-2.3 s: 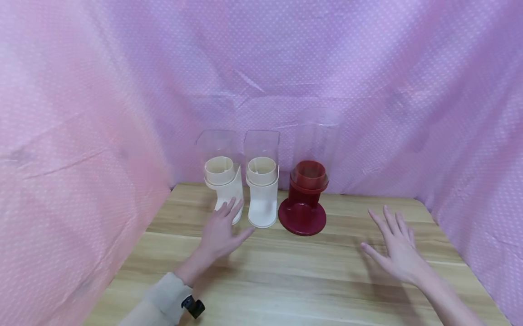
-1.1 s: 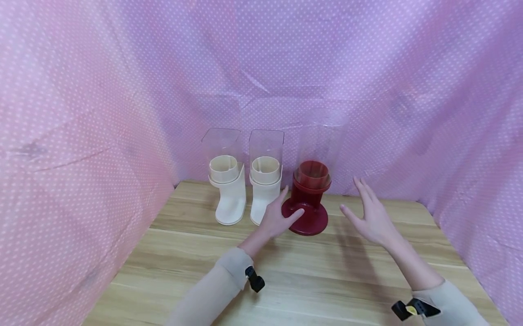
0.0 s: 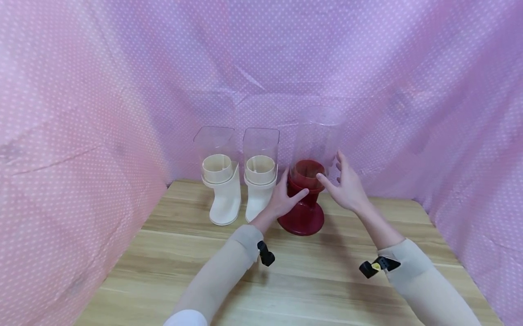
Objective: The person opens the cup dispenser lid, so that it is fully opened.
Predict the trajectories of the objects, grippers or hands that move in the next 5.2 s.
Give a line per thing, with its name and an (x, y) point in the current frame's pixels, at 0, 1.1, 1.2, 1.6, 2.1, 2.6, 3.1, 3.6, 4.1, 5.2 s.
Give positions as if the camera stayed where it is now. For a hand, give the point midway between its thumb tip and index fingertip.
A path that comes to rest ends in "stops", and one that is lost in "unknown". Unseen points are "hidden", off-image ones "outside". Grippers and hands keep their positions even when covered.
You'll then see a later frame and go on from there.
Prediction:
red cup dispenser base: (305, 197) (307, 201) (308, 204) (311, 211) (310, 225) (302, 243) (298, 246) stops
clear cylindrical dispenser lid: (315, 147) (319, 151) (321, 151) (327, 156) (330, 167) (323, 183) (315, 188) (314, 186) (312, 187) (311, 189)
left hand: (298, 177) (302, 181) (304, 184) (303, 192) (300, 207) (293, 225) (287, 228) (287, 223) (284, 221) (282, 220)
right hand: (328, 162) (323, 167) (325, 169) (330, 176) (330, 191) (323, 209) (316, 211) (315, 210) (315, 209) (329, 206)

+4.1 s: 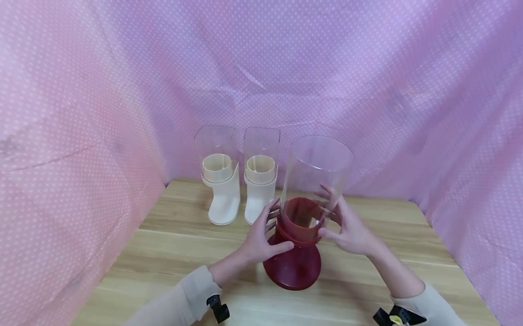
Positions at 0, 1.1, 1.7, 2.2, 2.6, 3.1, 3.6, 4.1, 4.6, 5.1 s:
left hand: (285, 221) (283, 219) (286, 222) (288, 220) (290, 226) (292, 226) (292, 227) (295, 226) stops
right hand: (316, 208) (331, 205) (328, 197) (328, 202) (325, 197) (329, 201) (324, 194) (320, 167) (320, 178) (324, 173)

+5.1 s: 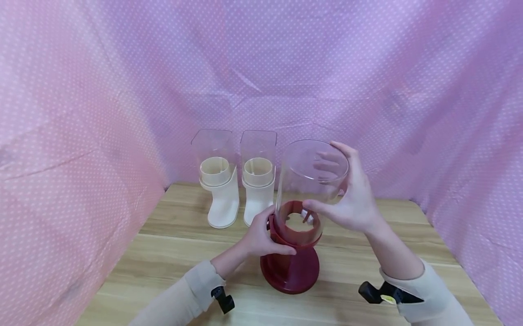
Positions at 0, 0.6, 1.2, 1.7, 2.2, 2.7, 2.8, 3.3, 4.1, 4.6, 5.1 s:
clear cylindrical dispenser lid: (310, 191) (312, 189) (321, 183) (357, 153) (367, 148) (370, 151) (369, 152) (363, 162) (356, 179) (354, 187) (352, 190)
right hand: (317, 173) (318, 167) (331, 168) (380, 136) (387, 129) (384, 134) (383, 136) (372, 145) (362, 165) (361, 172) (360, 176)

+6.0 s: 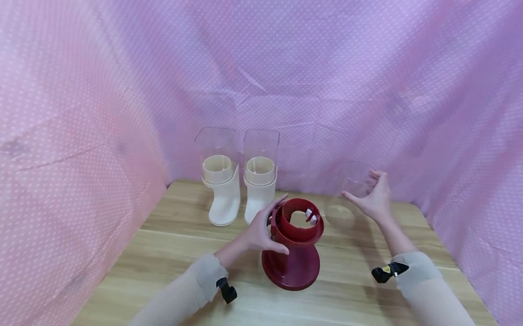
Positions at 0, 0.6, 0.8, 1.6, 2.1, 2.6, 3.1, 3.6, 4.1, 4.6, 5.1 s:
red cup dispenser base: (294, 244) (295, 241) (298, 240) (300, 238) (305, 235) (305, 234) (300, 232) (300, 231) (304, 219) (306, 209) (308, 202)
left hand: (290, 224) (289, 228) (288, 223) (285, 217) (291, 209) (289, 210) (282, 200) (304, 211) (307, 198) (308, 188) (310, 182)
right hand: (359, 183) (358, 183) (358, 182) (356, 172) (355, 173) stops

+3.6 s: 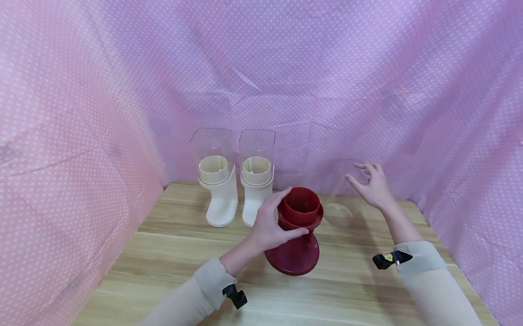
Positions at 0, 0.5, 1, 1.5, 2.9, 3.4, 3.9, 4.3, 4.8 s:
red cup dispenser base: (296, 230) (299, 218) (302, 208) (304, 201) (290, 187) stops
white cup dispenser with clear lid: (257, 178) (257, 178) (257, 178) (257, 178) (257, 178) (257, 178) (256, 177) (259, 178) (272, 195)
left hand: (299, 210) (302, 197) (304, 187) (306, 181) (276, 179) (246, 163) (244, 158) (247, 158) (258, 178)
right hand: (352, 171) (352, 171) (352, 172) (352, 175) (332, 156) (284, 160) (267, 156) (270, 158) (288, 175)

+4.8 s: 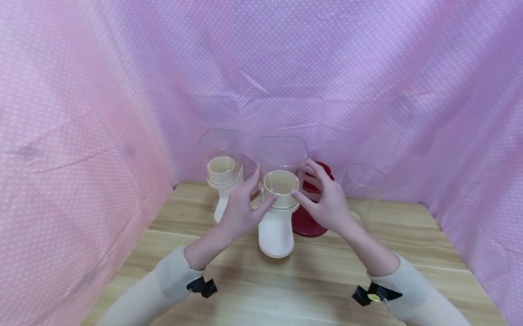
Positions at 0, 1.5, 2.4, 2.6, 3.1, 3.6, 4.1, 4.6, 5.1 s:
white cup dispenser with clear lid: (280, 197) (305, 229) (304, 228) (306, 229) (306, 231) (305, 230) stops
left hand: (267, 180) (285, 211) (285, 213) (289, 216) (291, 224) (294, 226) stops
right hand: (297, 178) (334, 208) (334, 200) (335, 206) (328, 206) (333, 206) (327, 204) (333, 205) (328, 200)

